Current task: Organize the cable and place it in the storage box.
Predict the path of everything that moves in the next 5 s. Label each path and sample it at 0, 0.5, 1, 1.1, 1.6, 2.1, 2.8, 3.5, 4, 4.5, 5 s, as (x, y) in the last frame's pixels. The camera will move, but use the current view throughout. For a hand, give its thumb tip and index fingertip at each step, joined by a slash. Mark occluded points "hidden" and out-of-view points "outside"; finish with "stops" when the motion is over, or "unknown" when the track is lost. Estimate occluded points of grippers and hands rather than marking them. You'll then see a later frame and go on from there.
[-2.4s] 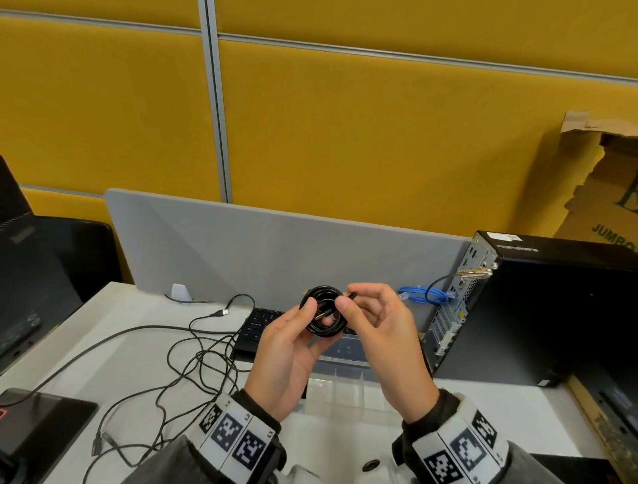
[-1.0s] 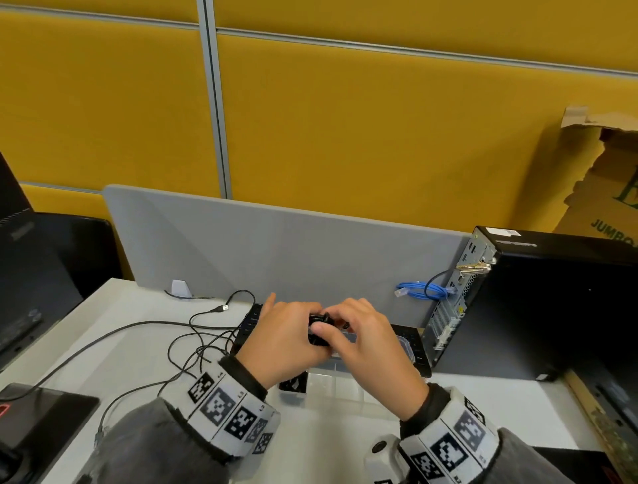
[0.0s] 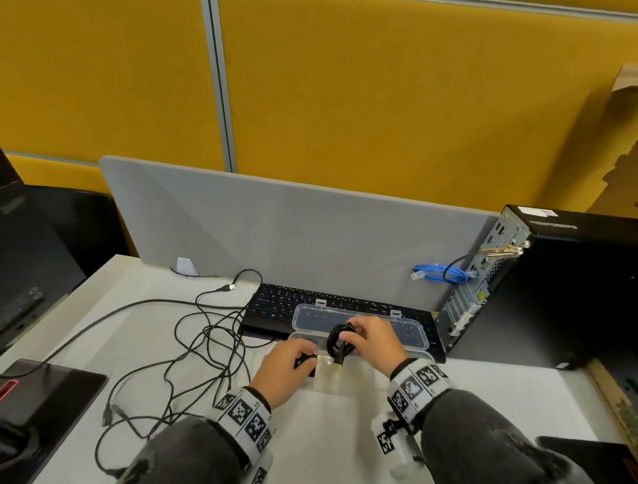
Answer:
black cable: (340, 342) (327, 370) stops
long black USB cable: (184, 389) (184, 389) (184, 389) (184, 389) (219, 385) (245, 371) (356, 356) (435, 300) (372, 377) (335, 345) (347, 317)
left hand: (318, 355)/(322, 345) (312, 379)/(315, 378) (309, 379)/(313, 376) (302, 369)/(307, 360) (240, 371)/(239, 384) (290, 391)/(306, 351) (218, 330)/(206, 359) (281, 316)/(266, 332) (338, 291)/(329, 318) (308, 252)/(333, 237) (335, 264)/(378, 267)
right hand: (339, 332)/(341, 336) (323, 359)/(328, 351) (328, 371)/(329, 369) (320, 364)/(324, 356) (259, 392)/(259, 355) (280, 313)/(297, 313) (582, 298)/(605, 298) (525, 282)/(514, 286) (370, 455)/(343, 364) (345, 371)/(340, 373) (350, 363)/(346, 367)

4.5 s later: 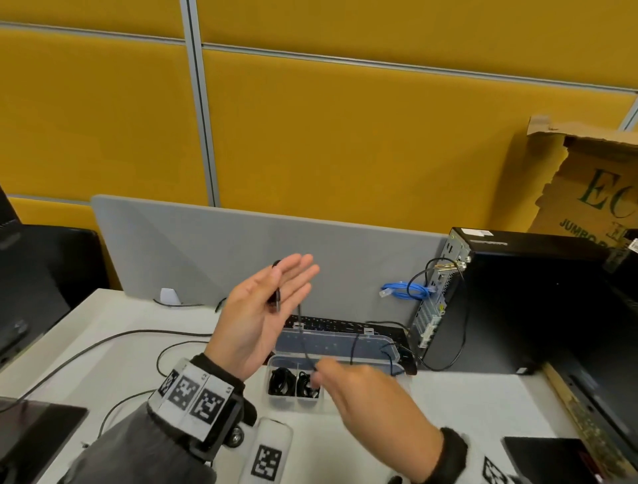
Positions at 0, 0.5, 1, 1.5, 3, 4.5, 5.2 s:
long black USB cable: (304, 344) (312, 320) (320, 349) (323, 366) (286, 296) (302, 334) (303, 324)
left hand: (281, 269)/(302, 257) (302, 277)/(335, 278) (330, 321)/(359, 348) (332, 321)/(357, 377) (283, 269)/(322, 284) (306, 307)/(326, 341) (307, 289)/(342, 308)
right hand: (315, 369)/(312, 373) (320, 364)/(318, 370) (335, 334)/(325, 344) (357, 315)/(355, 319) (296, 396)/(291, 415) (326, 345)/(313, 321) (322, 338)/(310, 352)

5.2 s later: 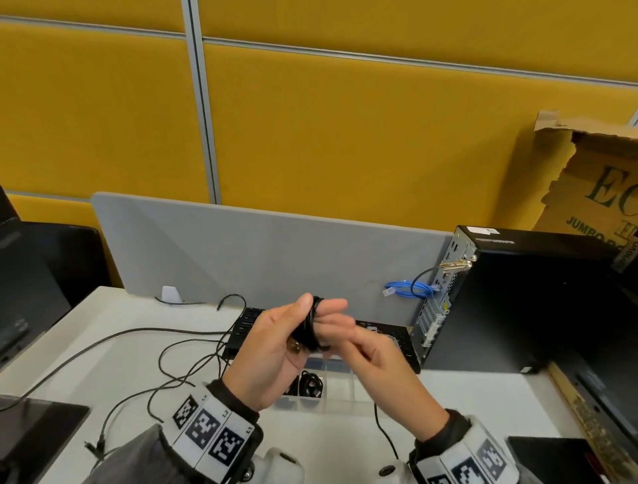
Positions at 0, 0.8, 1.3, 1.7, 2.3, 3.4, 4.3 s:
long black USB cable: (308, 326) (302, 304) (297, 293) (320, 337) (316, 335) (325, 346) (322, 313)
left hand: (311, 290)/(348, 309) (309, 283)/(329, 287) (309, 281)/(330, 286) (322, 299)/(342, 342) (331, 315)/(323, 343) (330, 312)/(324, 341) (318, 286)/(324, 315)
right hand: (327, 340)/(314, 353) (321, 387)/(324, 403) (323, 393)/(319, 397) (346, 346)/(338, 359) (329, 341)/(325, 365) (332, 335)/(335, 350) (319, 330)/(317, 296)

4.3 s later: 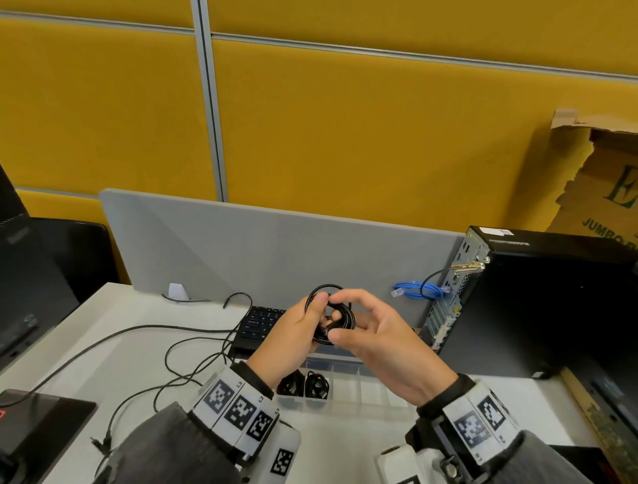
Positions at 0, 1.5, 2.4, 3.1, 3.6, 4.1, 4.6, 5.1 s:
long black USB cable: (331, 315) (334, 332) (325, 318) (300, 318) (317, 313) (338, 326) (337, 336) (327, 373)
left hand: (326, 287)/(333, 317) (335, 299)/(329, 323) (327, 291)/(327, 316) (293, 287)/(297, 311) (323, 288)/(311, 312) (325, 292)/(336, 325) (345, 321)/(340, 322) (360, 389)/(366, 337)
right hand: (328, 333)/(325, 297) (368, 295)/(361, 299) (317, 329)/(339, 284) (328, 335)/(352, 355) (318, 328)/(329, 331) (353, 305)/(335, 305) (340, 321)/(329, 313) (332, 356)/(323, 351)

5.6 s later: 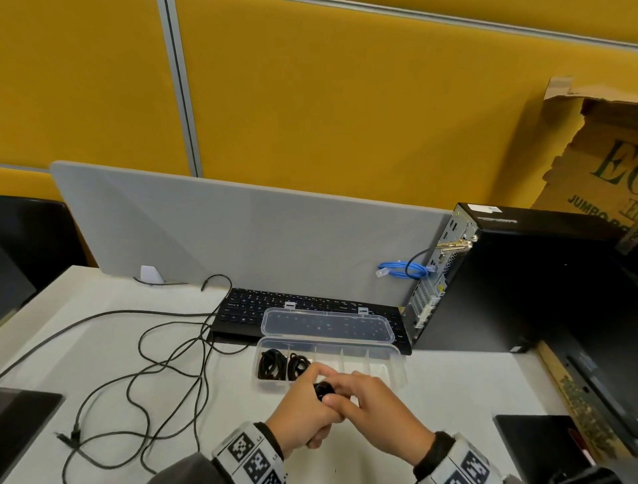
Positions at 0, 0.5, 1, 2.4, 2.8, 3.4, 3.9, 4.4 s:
long black USB cable: (323, 391) (330, 360) (326, 372) stops
dark USB cable: (150, 404) (150, 404) (150, 404) (240, 378) (275, 314) (397, 352) (378, 394) (319, 339)
left hand: (342, 412)/(340, 383) (309, 371)/(315, 366) (311, 373)/(315, 374) (226, 336)/(231, 346) (196, 329)/(189, 355) (322, 342)/(316, 353) (348, 317)/(343, 341) (319, 305)/(330, 311)
right hand: (321, 394)/(306, 388) (331, 347)/(332, 352) (329, 366)/(338, 363) (272, 314)/(287, 337) (506, 263)/(508, 273) (404, 321)/(411, 352) (347, 345)/(334, 341) (321, 377)/(333, 402)

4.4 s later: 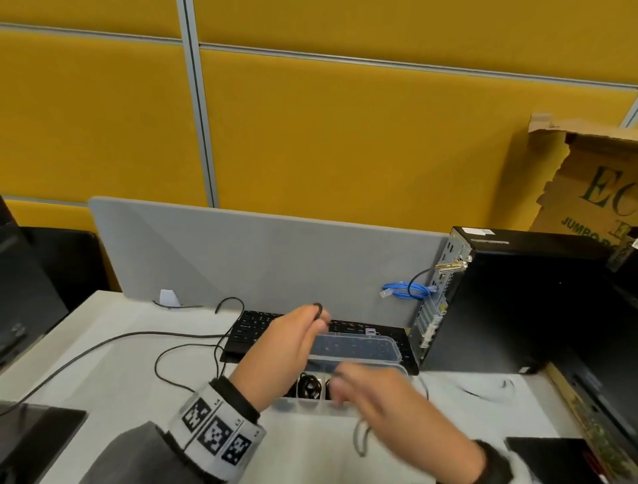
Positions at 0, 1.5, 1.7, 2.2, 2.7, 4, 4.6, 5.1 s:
dark USB cable: (324, 344) (322, 349) (323, 356) (298, 308) (341, 358) (300, 328) (323, 355) (328, 336)
left hand: (325, 319)/(335, 325) (331, 314)/(350, 325) (334, 338)/(329, 343) (267, 305)/(237, 323) (339, 326)/(333, 362) (320, 307)/(331, 330) (338, 337)/(330, 362) (323, 311)/(319, 339)
right hand: (326, 381)/(337, 405) (304, 418)/(314, 420) (336, 379)/(347, 383) (439, 335)/(437, 350) (339, 339)/(318, 338) (309, 388)/(308, 387) (325, 340)/(326, 357) (356, 307)/(345, 308)

